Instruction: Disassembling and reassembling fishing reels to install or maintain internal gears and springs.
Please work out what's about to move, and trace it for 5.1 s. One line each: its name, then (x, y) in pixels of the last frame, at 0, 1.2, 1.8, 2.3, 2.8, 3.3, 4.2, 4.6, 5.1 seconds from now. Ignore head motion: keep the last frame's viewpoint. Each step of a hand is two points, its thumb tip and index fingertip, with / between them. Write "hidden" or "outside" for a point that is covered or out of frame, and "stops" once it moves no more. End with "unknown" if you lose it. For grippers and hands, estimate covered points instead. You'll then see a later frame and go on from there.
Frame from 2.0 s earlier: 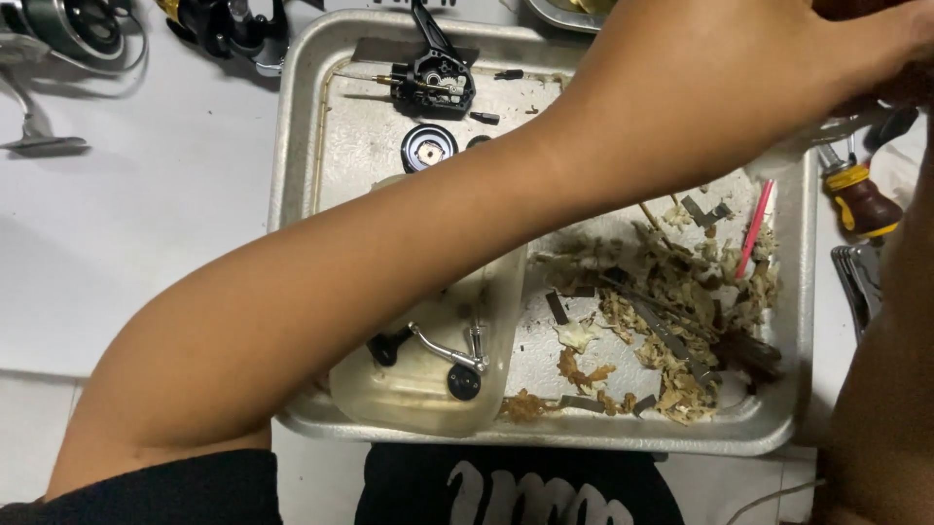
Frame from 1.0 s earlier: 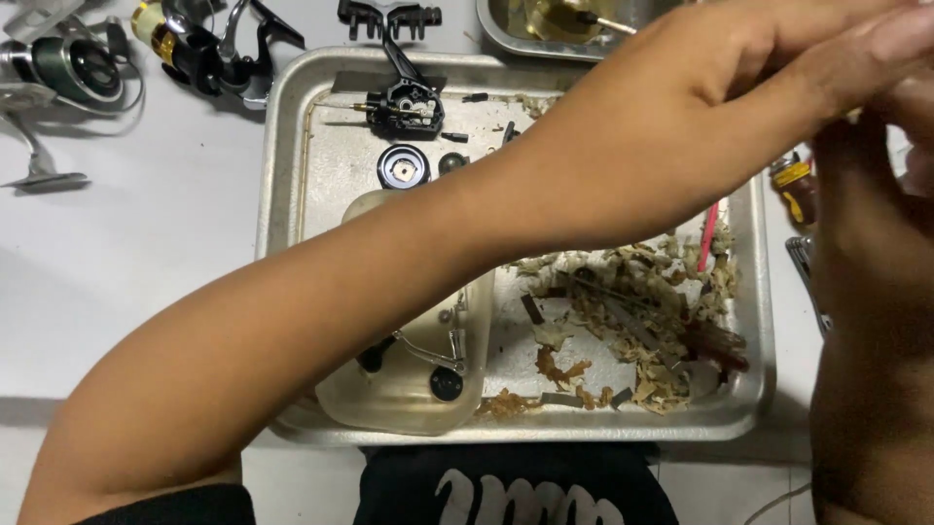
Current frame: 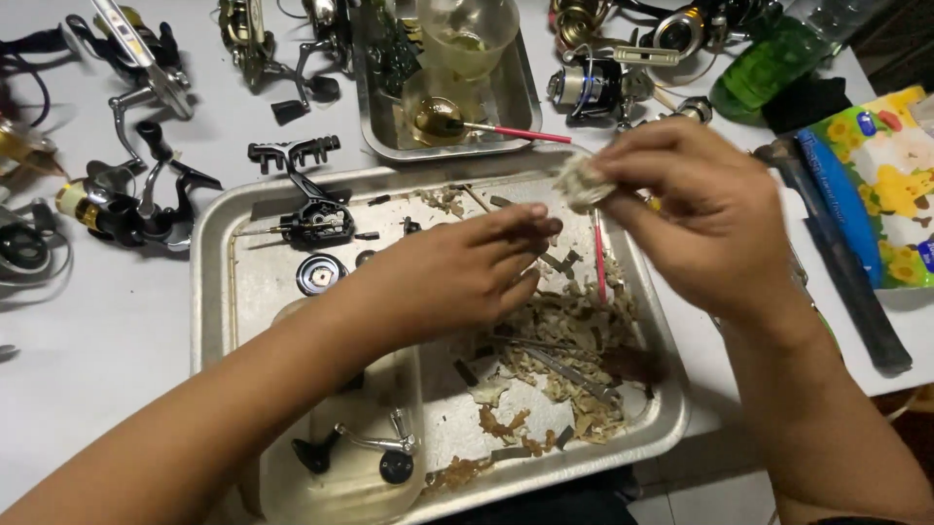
black reel side cover: hidden (358, 376) (477, 170) (465, 169) (457, 166) (457, 168) (453, 172) stops
long wooden skewer: (504, 222) (504, 222) (517, 243) (537, 219) (615, 95) (554, 147) (541, 167) (535, 178) (539, 177)
crumpled soiled tissue: (584, 182) (575, 348) stops
left hand: (475, 291)/(531, 271) (328, 385)/(333, 372) (481, 205)/(497, 126) (474, 200)/(482, 113) (463, 193)/(475, 115) (461, 195)/(476, 118) (462, 200)/(473, 123) (460, 203)/(475, 129) (459, 207)/(477, 134)
right hand: (597, 196)/(590, 173) (639, 320)/(631, 289) (531, 242)/(542, 247) (546, 236)/(554, 242) (541, 151)/(543, 136) (491, 160)/(491, 153) (488, 165)/(488, 169) (484, 170)/(483, 173) (485, 171)/(484, 174)

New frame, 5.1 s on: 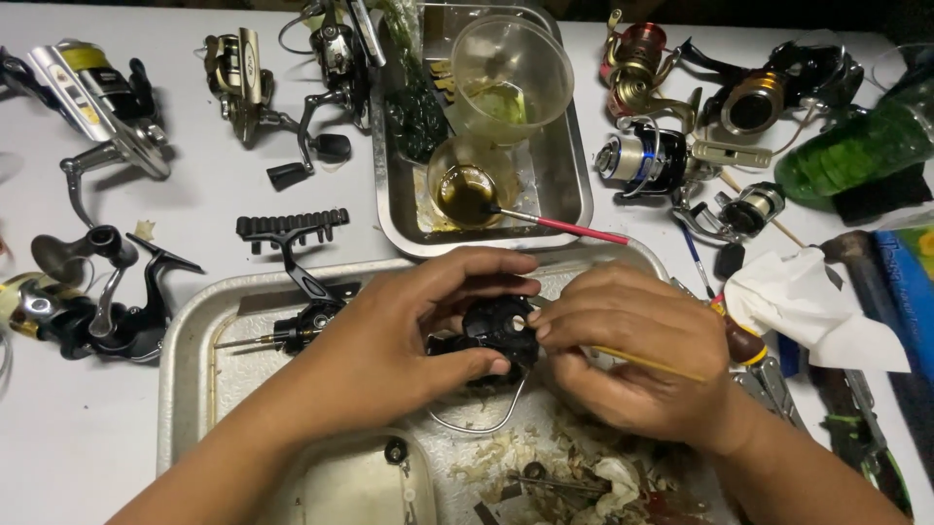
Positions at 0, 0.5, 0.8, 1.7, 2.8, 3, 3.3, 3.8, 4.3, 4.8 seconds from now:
black reel side cover: (502, 327) (498, 338) (495, 340) (489, 336) (481, 312) (462, 297) (477, 296) (497, 313) stops
long wooden skewer: (619, 353) (611, 358) (611, 351) (610, 369) (645, 307) (623, 312) (612, 297) (641, 307) (611, 354) (610, 333)
left hand: (507, 371)/(535, 268) (500, 379)/(538, 281) (496, 380)/(538, 282) (492, 380)/(529, 274) (486, 350)/(509, 257) (481, 328)/(495, 260) (478, 328)/(505, 253) (485, 356)/(510, 271) (490, 349)/(510, 276) (485, 327)/(517, 264)
right hand: (548, 341)/(546, 340) (546, 356)/(540, 353) (547, 353)/(541, 355) (536, 365)/(536, 359) (572, 321)/(570, 318) (564, 327)/(562, 321) (561, 312)/(558, 302) (575, 315)/(572, 302) (550, 330)/(547, 329) (554, 317)/(545, 311)

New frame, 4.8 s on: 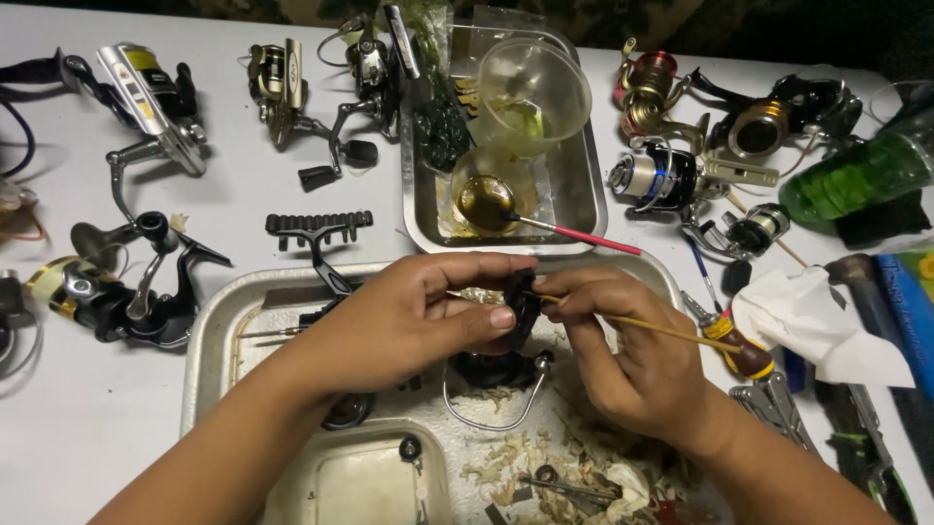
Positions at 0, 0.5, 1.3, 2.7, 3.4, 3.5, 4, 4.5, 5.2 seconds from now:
black reel side cover: (520, 306) (523, 307) (518, 328) (518, 328) (519, 327) (520, 329) (521, 324) (506, 297) (533, 328)
long wooden skewer: (635, 322) (640, 321) (630, 335) (627, 346) (613, 354) (609, 346) (653, 312) (642, 303) (645, 261)
left hand: (513, 317)/(539, 264) (515, 332)/(542, 272) (514, 359)/(538, 302) (512, 361)/(544, 300) (510, 359)/(551, 290) (513, 362)/(553, 292) (514, 365)/(547, 285) (515, 344)/(526, 269) (515, 354)/(519, 301)
right hand: (576, 313)/(567, 307) (582, 321)/(571, 314) (571, 332)/(566, 327) (563, 337)/(562, 335) (553, 341)/(552, 340) (557, 344)/(553, 343) (594, 323)/(583, 315) (581, 319)/(575, 315) (598, 288)/(596, 278)

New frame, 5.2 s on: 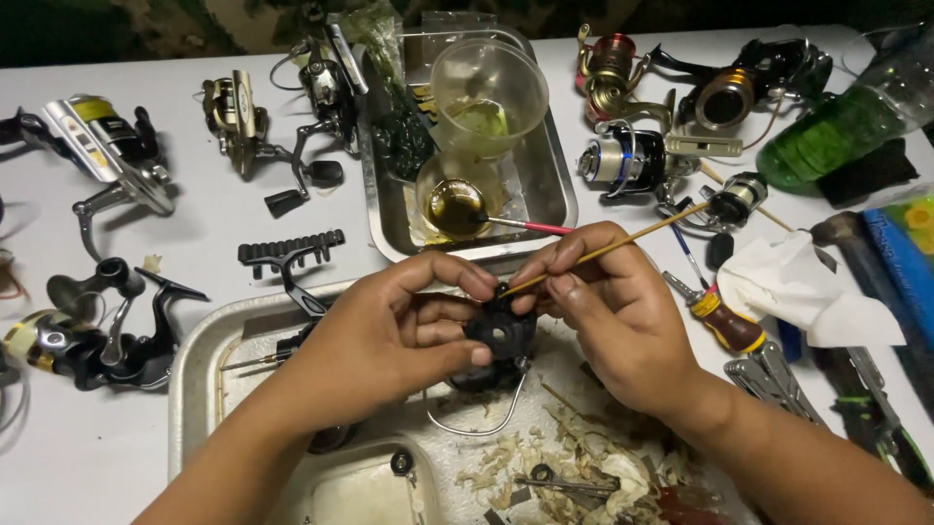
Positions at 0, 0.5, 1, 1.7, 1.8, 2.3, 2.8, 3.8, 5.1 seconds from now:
black reel side cover: (501, 330) (528, 358) (502, 333) (464, 313) (463, 308) (470, 311) (470, 314) (473, 324) (473, 327)
long wooden skewer: (603, 249) (597, 273) (646, 265) (597, 263) (590, 274) (571, 309) (571, 325) (571, 334) (590, 341)
left hand: (485, 358)/(484, 304) (499, 391)/(537, 307) (471, 382)/(516, 277) (454, 359)/(485, 262) (456, 356)/(484, 268) (463, 358)/(491, 276) (461, 359)/(493, 273) (458, 371)/(492, 268) (455, 360)/(494, 275)
right hand: (560, 282)/(557, 272) (559, 310)/(554, 299) (593, 308)/(590, 295) (528, 300)/(534, 282) (519, 309)/(521, 290) (507, 318)/(503, 308) (509, 325)/(503, 321) (512, 336)/(503, 338) (518, 340)/(518, 331)

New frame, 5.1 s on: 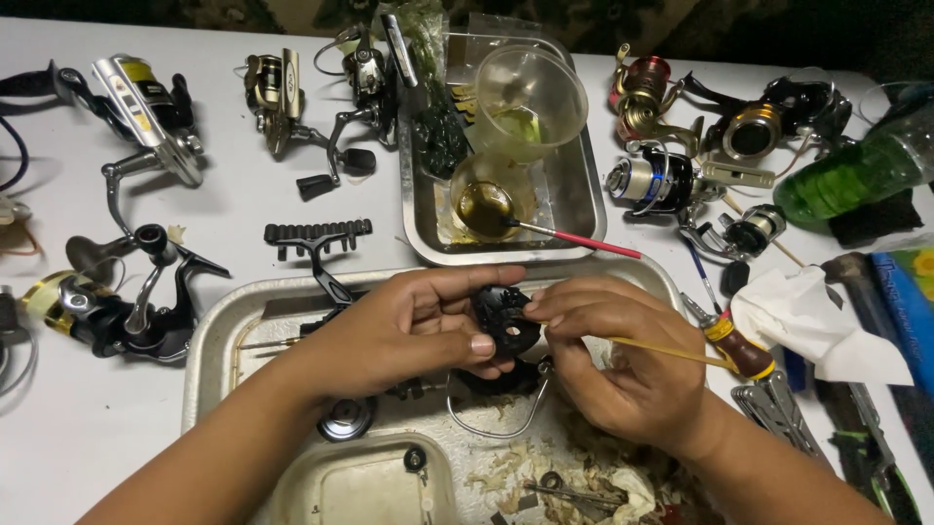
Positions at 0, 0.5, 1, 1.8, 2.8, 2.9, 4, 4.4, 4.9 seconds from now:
black reel side cover: (506, 321) (504, 322) (504, 323) (509, 328) (508, 327) (502, 317) (468, 264) stops
long wooden skewer: (630, 343) (620, 344) (623, 342) (630, 354) (665, 314) (682, 279) (809, 437) outside outside
left hand: (490, 351)/(527, 272) (493, 352)/(532, 272) (489, 355)/(528, 272) (492, 361)/(532, 278) (490, 364)/(532, 279) (489, 356)/(530, 281) (453, 311)/(484, 228) (454, 310)/(482, 223) (451, 300)/(486, 212)
right hand: (557, 336)/(557, 327) (550, 340)/(550, 331) (549, 339)/(556, 334) (555, 351)/(563, 344) (589, 328)/(589, 316) (604, 304)/(602, 265) (762, 476)/(794, 401) outside/(660, 515) outside/(646, 509)

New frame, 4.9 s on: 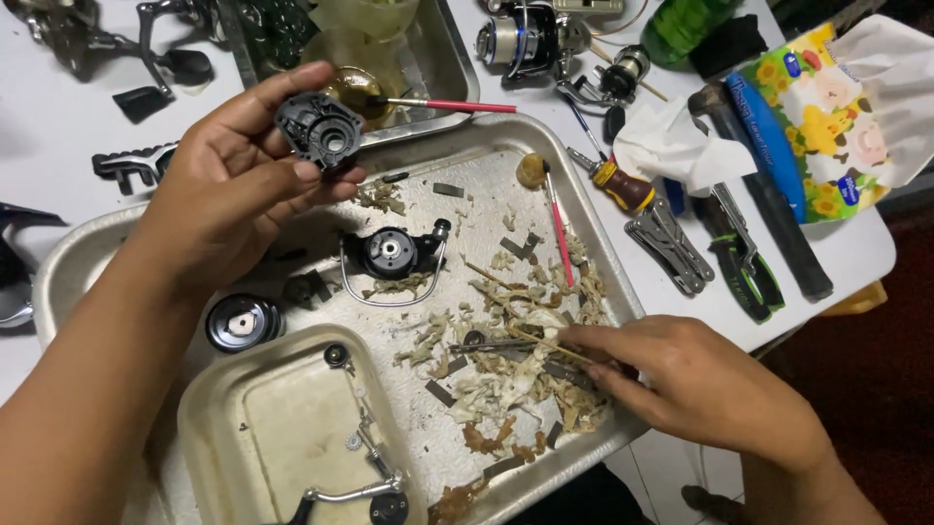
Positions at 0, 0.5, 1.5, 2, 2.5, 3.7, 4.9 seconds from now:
long wooden skewer: (562, 349) (537, 302) stops
crumpled soiled tissue: (534, 354) (534, 354) (534, 354) (534, 354) (545, 368) hidden (480, 395)
red-handled screwdriver: (555, 343) (555, 343) (555, 343) (568, 342) (558, 343) (352, 67) (540, 323)
left hand: (312, 175)/(328, 75) (311, 171)/(322, 70) (305, 168)/(318, 80) (303, 164)/(311, 77) (307, 167)/(312, 67) (329, 179)/(346, 94) (332, 183)/(338, 111)
right hand: (593, 375)/(555, 336) (595, 323)/(578, 290) (673, 351)/(636, 345) (582, 368)/(582, 351) (601, 368)/(580, 343) (448, 131)/(416, 112) (508, 397)/(480, 362)

